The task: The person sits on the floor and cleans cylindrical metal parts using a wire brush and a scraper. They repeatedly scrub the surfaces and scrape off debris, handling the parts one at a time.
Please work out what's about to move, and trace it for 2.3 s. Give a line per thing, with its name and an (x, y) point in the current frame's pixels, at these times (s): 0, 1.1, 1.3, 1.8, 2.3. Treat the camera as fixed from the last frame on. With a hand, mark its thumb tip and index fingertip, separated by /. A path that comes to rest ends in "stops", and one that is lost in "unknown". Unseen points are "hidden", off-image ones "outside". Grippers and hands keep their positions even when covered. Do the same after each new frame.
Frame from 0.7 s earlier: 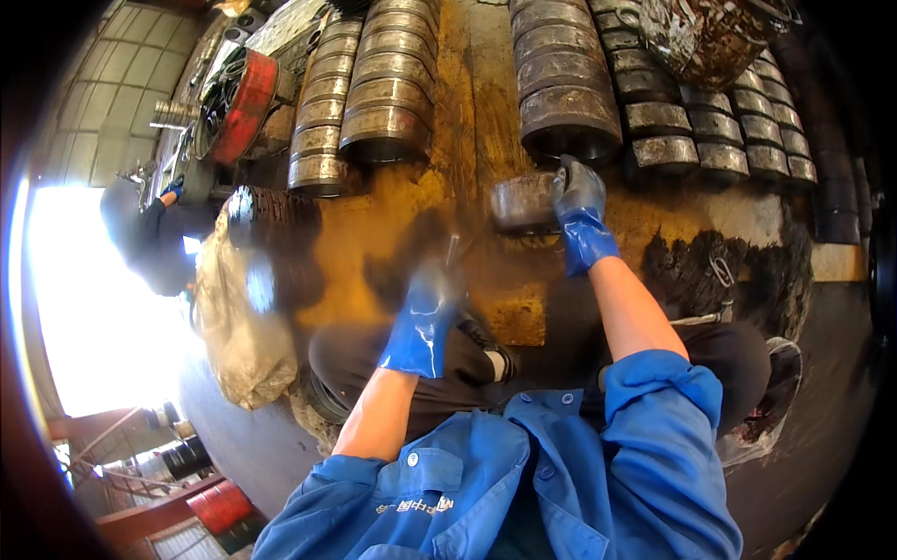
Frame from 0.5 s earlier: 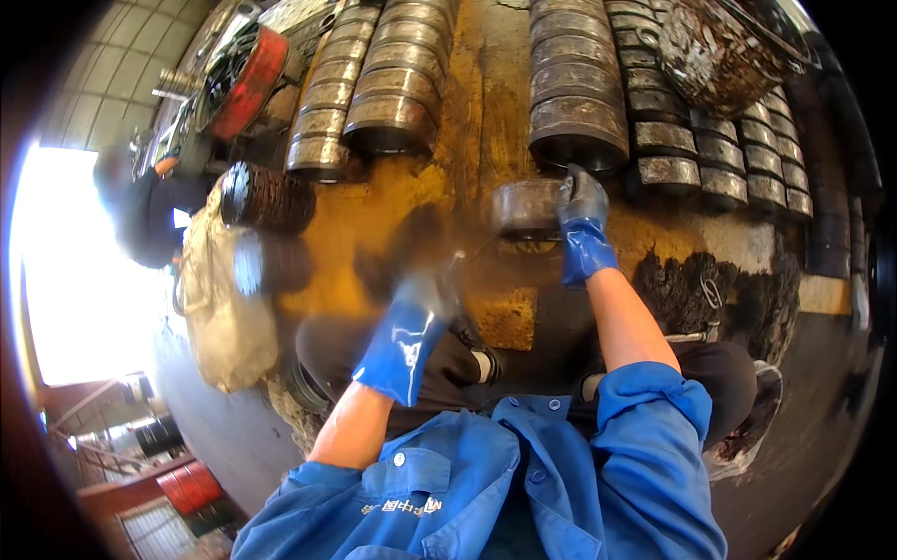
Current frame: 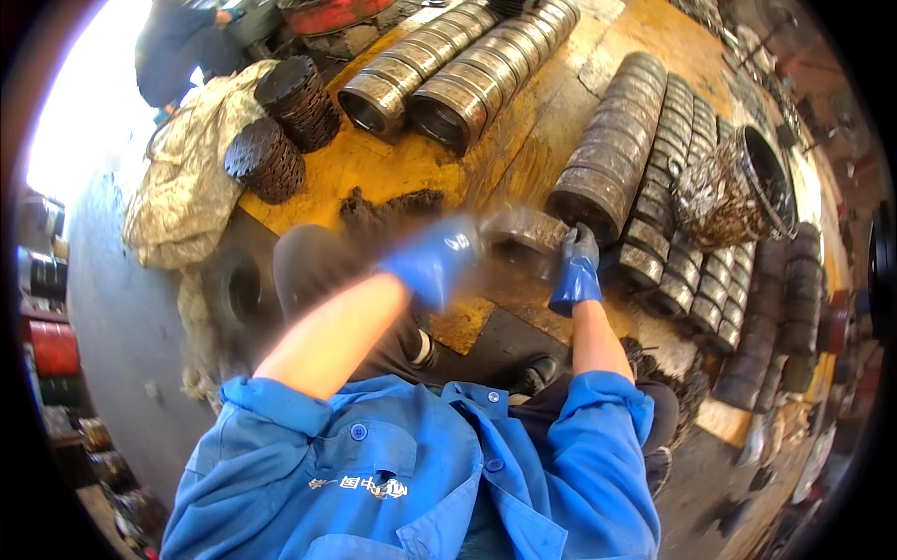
flat metal scraper: hidden (546, 287) (548, 287) (538, 272) (543, 263)
left hand: (471, 249)/(474, 250) (544, 315)/(539, 314) (554, 320)/(551, 320) (550, 332)/(550, 315) (509, 285)/(501, 268)
right hand: (571, 229)/(580, 223) (540, 308)/(528, 314) (548, 301)/(532, 304) (543, 306)/(538, 307) (545, 297)/(544, 287)

